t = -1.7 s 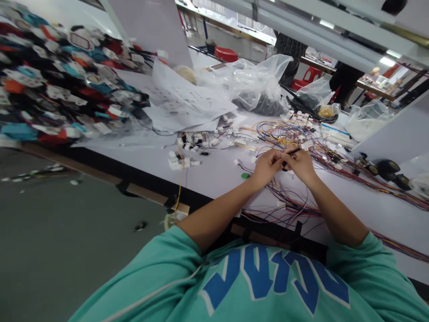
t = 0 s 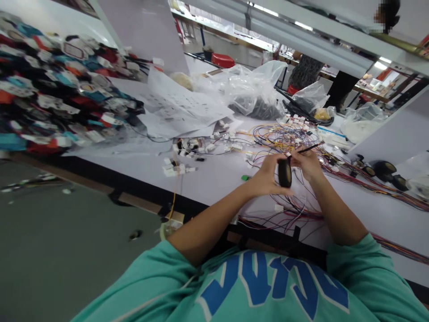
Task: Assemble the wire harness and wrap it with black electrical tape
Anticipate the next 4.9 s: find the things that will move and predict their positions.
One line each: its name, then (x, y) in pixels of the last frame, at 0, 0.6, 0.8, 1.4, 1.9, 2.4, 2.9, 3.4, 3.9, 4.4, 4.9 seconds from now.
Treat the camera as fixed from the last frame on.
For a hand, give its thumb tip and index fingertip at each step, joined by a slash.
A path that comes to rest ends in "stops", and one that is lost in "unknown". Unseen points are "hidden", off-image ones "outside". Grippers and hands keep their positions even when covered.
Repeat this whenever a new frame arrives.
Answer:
black electrical tape roll: (284, 173) (280, 175) (276, 170) (257, 184) (275, 173) (256, 180) (263, 181) (280, 175) (260, 179) (272, 193) (279, 178)
multicolored wire harness with taped branches: (291, 157) (271, 159) (270, 159) (264, 159) (262, 162) (264, 161) (263, 161) (267, 165) stops
left hand: (291, 184)/(283, 159) (275, 159)/(270, 163) (273, 160)/(269, 165) (269, 164)/(262, 165) (266, 166)/(262, 168) (267, 157)/(265, 159) (270, 167)/(267, 170) (268, 169)/(270, 172) (272, 166)/(272, 170) (273, 167)/(271, 174) (273, 169)/(270, 176)
right hand: (288, 151)/(293, 155) (272, 164)/(273, 157) (277, 173)/(272, 167) (271, 181)/(259, 171) (275, 176)/(270, 172) (266, 176)/(265, 180) (267, 180)/(263, 170) (279, 180)/(276, 172) (278, 176)/(272, 173) (280, 202)/(269, 201) (278, 179)/(272, 176)

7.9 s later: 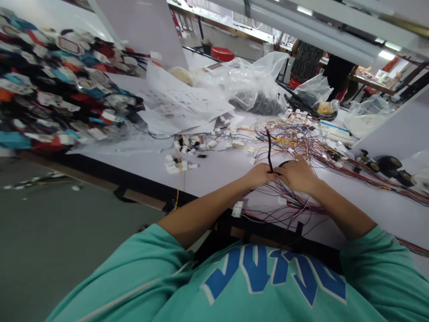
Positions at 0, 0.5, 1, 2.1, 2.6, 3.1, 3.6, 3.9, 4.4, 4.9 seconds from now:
black electrical tape roll: (287, 165) (287, 161) (334, 156) (349, 174) (349, 174) (349, 174) (349, 174) (349, 174) (349, 174) (345, 170)
left hand: (278, 177)/(272, 182) (276, 178)/(273, 181) (274, 174)/(277, 173) (256, 168)/(259, 166) (251, 147)/(250, 151) (265, 143)/(265, 148) (279, 160)/(276, 163) (278, 161)/(275, 161) (275, 163)/(272, 164) (274, 160)/(270, 162)
right hand: (280, 176)/(276, 173) (279, 170)/(277, 171) (327, 154)/(326, 153) (296, 169)/(293, 167) (266, 169)/(268, 170) (270, 169)/(269, 166) (278, 149)/(273, 145) (282, 149)/(284, 151) (301, 147)/(301, 148) (338, 175)/(339, 164)

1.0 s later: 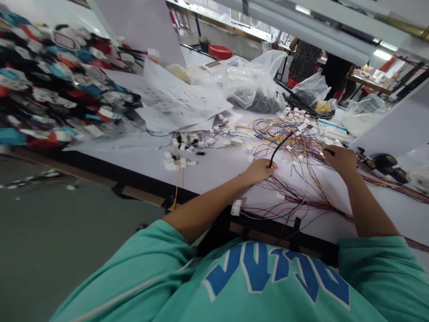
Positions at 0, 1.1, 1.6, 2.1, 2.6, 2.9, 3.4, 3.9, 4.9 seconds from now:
black electrical tape roll: (330, 153) (346, 171) (346, 171) (346, 171) (346, 171) (346, 171) (346, 171) (342, 167) (281, 162)
left hand: (272, 171)/(275, 170) (255, 165)/(257, 163) (249, 145)/(248, 149) (263, 141)/(263, 146) (277, 158)/(274, 161) (276, 158)/(273, 158) (273, 160)/(270, 161) (273, 158)/(268, 159) (274, 155)/(270, 158)
right hand: (324, 152)/(323, 151) (294, 166)/(291, 164) (264, 167)/(266, 168) (268, 166)/(267, 164) (276, 147)/(271, 143) (280, 146)/(281, 148) (298, 144)/(298, 145) (335, 172)/(336, 162) (277, 165)/(273, 157)

